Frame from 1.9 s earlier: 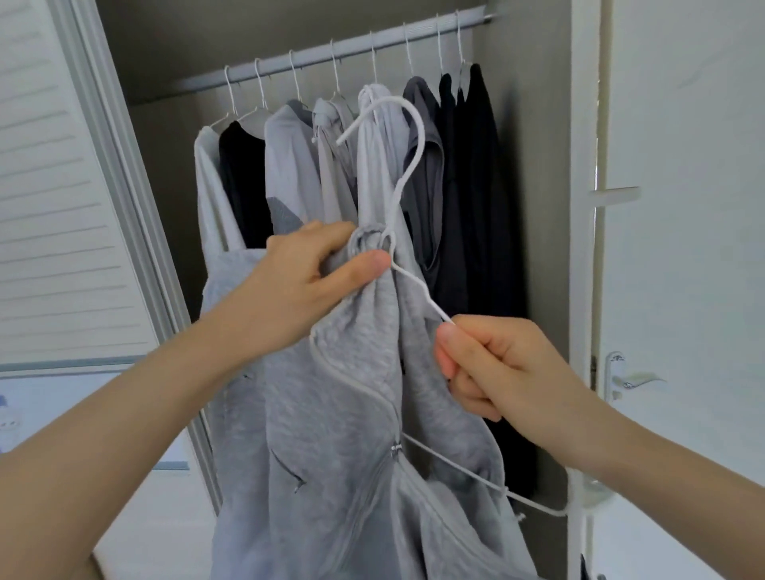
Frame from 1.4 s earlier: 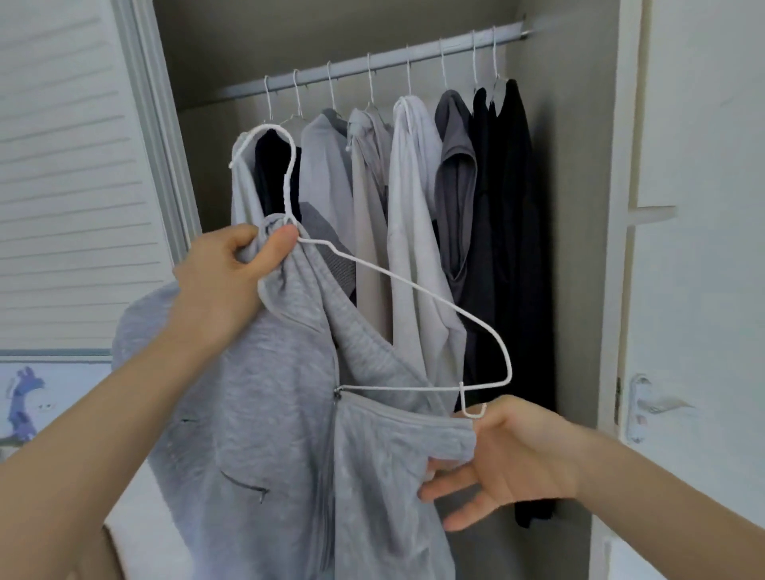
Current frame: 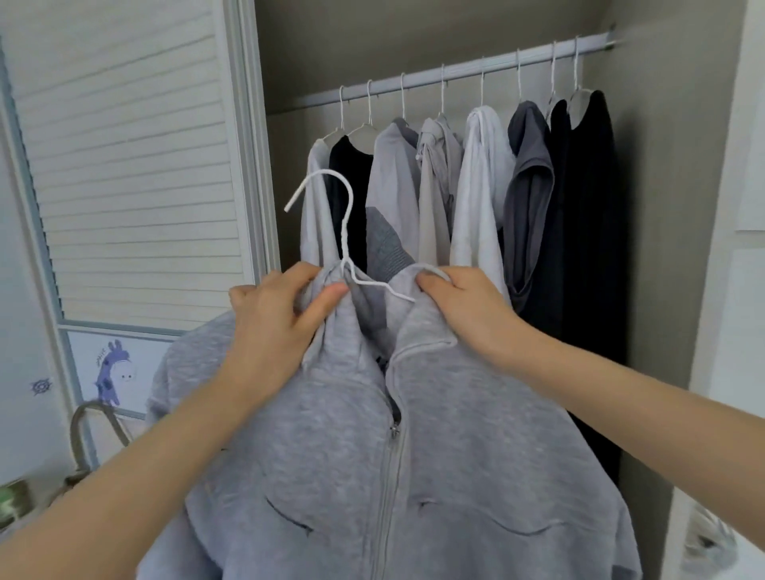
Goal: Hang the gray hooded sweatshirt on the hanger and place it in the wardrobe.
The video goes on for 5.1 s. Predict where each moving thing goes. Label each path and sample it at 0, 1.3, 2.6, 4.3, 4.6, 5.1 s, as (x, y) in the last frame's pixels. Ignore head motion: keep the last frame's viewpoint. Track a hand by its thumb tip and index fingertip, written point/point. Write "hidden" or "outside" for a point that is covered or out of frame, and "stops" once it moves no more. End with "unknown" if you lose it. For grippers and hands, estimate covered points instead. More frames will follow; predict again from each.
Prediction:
gray zip-up sweatshirt: (388, 460) (308, 382) (419, 269) (323, 228) (320, 238) (310, 240)
white wire hanger: (353, 275) (264, 214) (347, 98) (329, 101) (311, 110) (305, 124)
left hand: (345, 280)/(328, 295) (187, 224)/(193, 290) (310, 206)/(302, 225) (300, 224)/(300, 215) (316, 218)/(302, 210) (327, 281)/(299, 237)
right hand: (417, 270)/(443, 300) (411, 280)/(436, 313) (423, 89)/(409, 122) (297, 117)/(300, 118) (284, 140)/(299, 154) (288, 217)/(283, 182)

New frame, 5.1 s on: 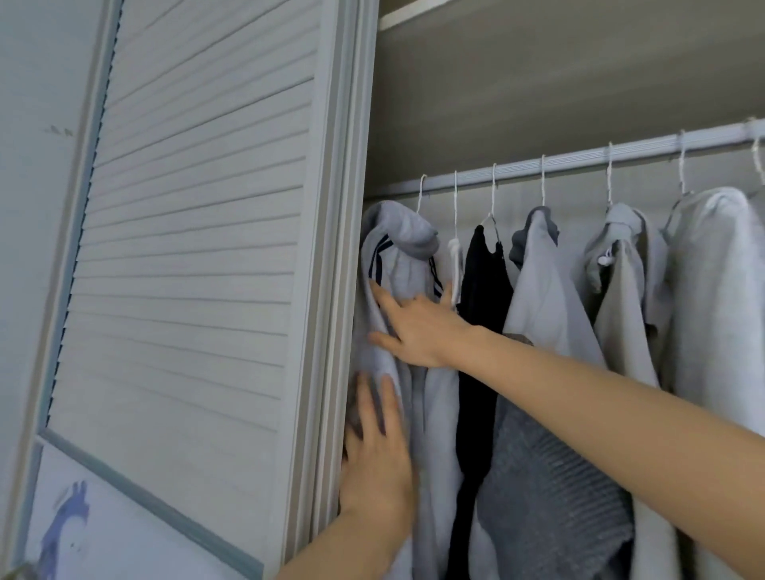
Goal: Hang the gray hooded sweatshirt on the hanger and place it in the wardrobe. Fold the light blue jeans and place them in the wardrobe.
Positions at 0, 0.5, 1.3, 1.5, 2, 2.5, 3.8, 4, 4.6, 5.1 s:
gray zip-up sweatshirt: (400, 377) (388, 435) outside outside outside outside outside hidden hidden hidden
left hand: (417, 450)/(383, 371) outside/(378, 491) unknown
right hand: (369, 333)/(370, 281) (477, 453)/(480, 447) unknown

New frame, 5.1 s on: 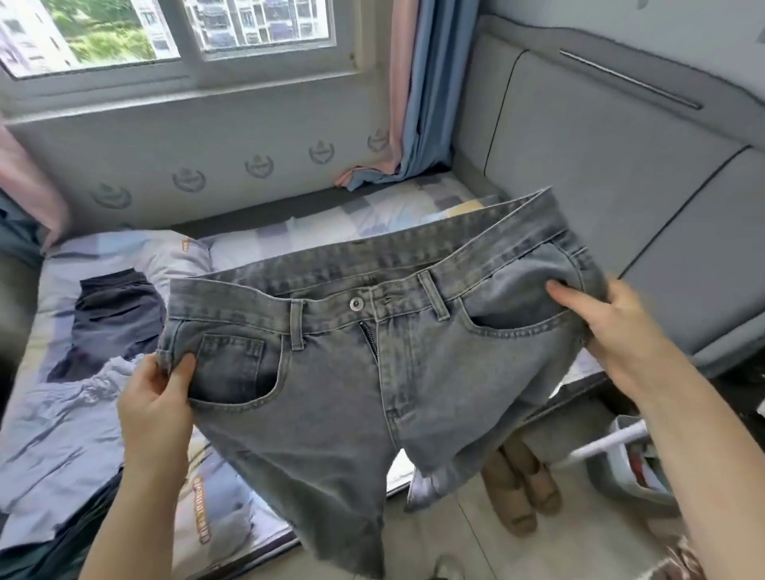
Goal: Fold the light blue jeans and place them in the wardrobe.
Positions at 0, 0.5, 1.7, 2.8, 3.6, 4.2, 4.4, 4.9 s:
light blue jeans: (377, 383) (396, 317) (331, 350) (328, 365) (320, 366) (319, 375) (323, 376) (329, 371)
left hand: (186, 352)/(193, 356) (260, 306)/(265, 316) (287, 406)/(270, 410) (246, 430)/(253, 430) (279, 478)/(278, 495) (277, 528)/(274, 527) (275, 539)/(271, 548) (352, 476)/(355, 474)
right hand: (547, 280)/(542, 268) (475, 206)/(464, 216) (378, 346)/(379, 353) (318, 391)/(316, 396) (321, 449)/(323, 462) (344, 491)/(348, 496) (352, 510)/(351, 514) (415, 414)/(412, 413)

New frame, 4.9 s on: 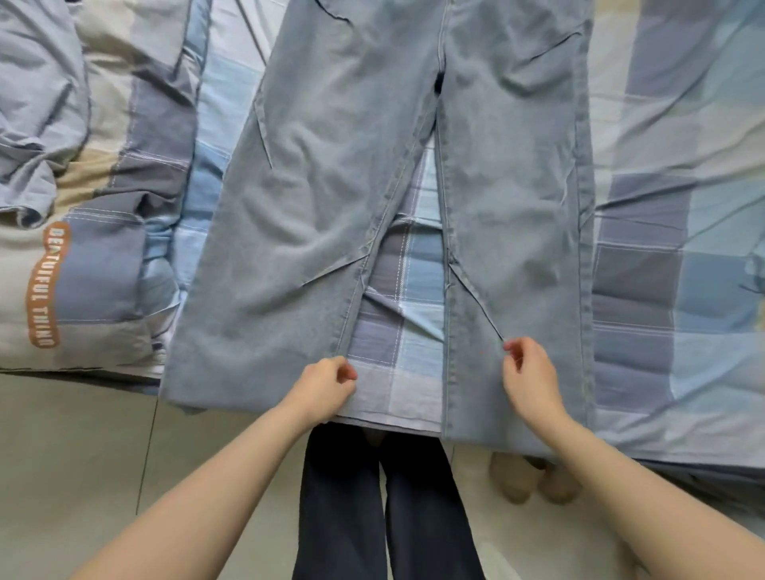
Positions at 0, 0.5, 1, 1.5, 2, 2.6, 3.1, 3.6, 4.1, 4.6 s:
light blue jeans: (406, 173) (442, 174) (435, 160) (407, 164) (399, 164) (363, 163) (388, 146) (368, 141) (359, 140) (363, 146)
left hand: (347, 383)/(353, 380) (484, 393)/(483, 385) (469, 344)/(470, 343) (518, 242)/(513, 222) (462, 233)/(470, 220) (245, 202)/(242, 196) (290, 81)/(280, 100) (262, 100)/(258, 108) (272, 105)/(274, 128) (272, 123)/(271, 133)
right hand: (513, 360)/(507, 352) (577, 366)/(575, 364) (572, 368)/(579, 358) (584, 262)/(557, 264) (524, 83)/(529, 76) (299, 14)/(293, 23) outside outside outside (465, 61)/(465, 74)

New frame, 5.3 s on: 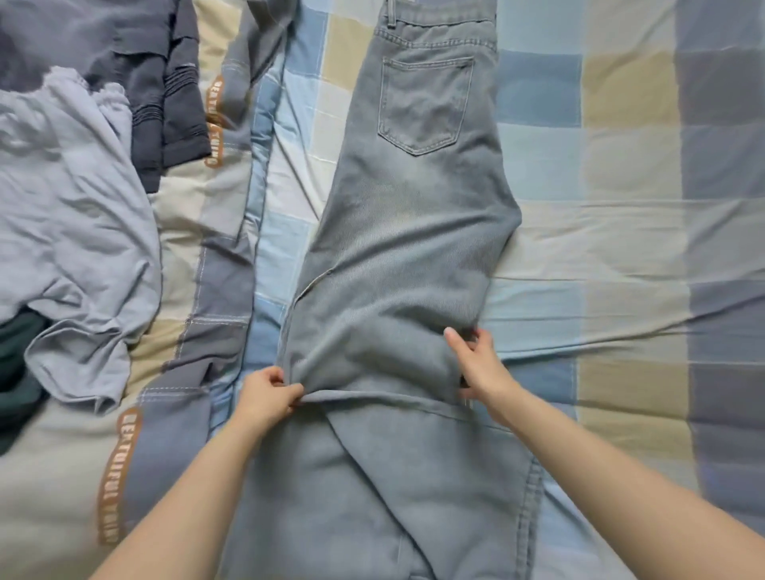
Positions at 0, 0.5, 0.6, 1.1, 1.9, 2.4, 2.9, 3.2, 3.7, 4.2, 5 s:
light blue jeans: (394, 299) (385, 326) (379, 333) (364, 352) (358, 379) (353, 422) (323, 470) (380, 313) (376, 327) (384, 359) (420, 407)
left hand: (298, 393)/(293, 388) (284, 410)/(277, 402) (309, 453)/(299, 440) (237, 554)/(242, 548) (236, 564)/(240, 550) outside outside (260, 426)/(262, 416) (279, 441)/(278, 440) (285, 497)/(253, 511) outside
right hand: (444, 330)/(459, 327) outside outside outside/(420, 569) (381, 571)/(389, 555) outside outside (475, 472)/(464, 477) (425, 480)/(423, 484) (472, 510)/(466, 514) outside

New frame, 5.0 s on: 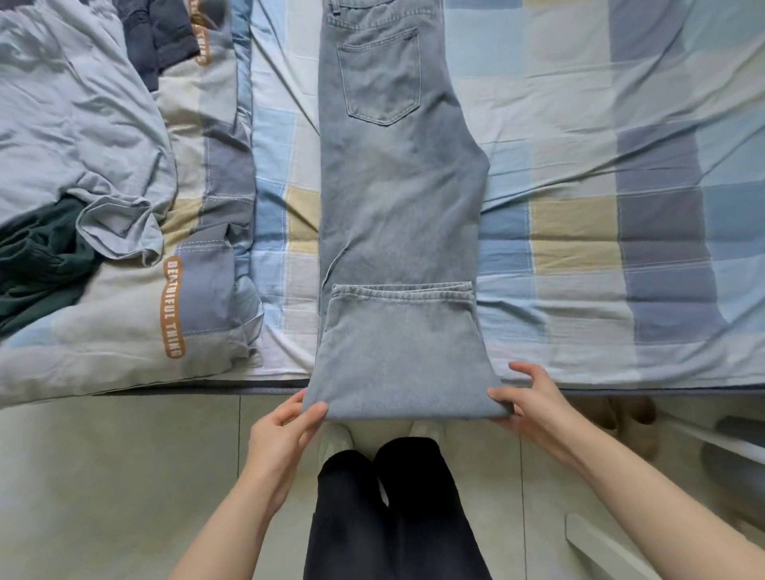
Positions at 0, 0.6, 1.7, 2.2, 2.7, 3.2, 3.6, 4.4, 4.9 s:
light blue jeans: (400, 215) (394, 122) (398, 127) (395, 120) (386, 118) (391, 117) (390, 127) (394, 158) (382, 122)
left hand: (330, 412)/(327, 415) (315, 106)/(323, 111) (415, 150)/(402, 121) (416, 214)/(429, 206) (418, 153)/(411, 149) (344, 151)/(339, 140) (314, 181)/(355, 169) (337, 159)/(327, 174) (317, 179)/(313, 198)
right hand: (491, 395)/(503, 366) (535, 110)/(518, 111) (496, 156)/(495, 159) (462, 157)/(472, 158) (428, 104)/(431, 168) (478, 143)/(457, 124) (450, 166)/(427, 158) (464, 143)/(453, 173) (454, 167)/(463, 180)

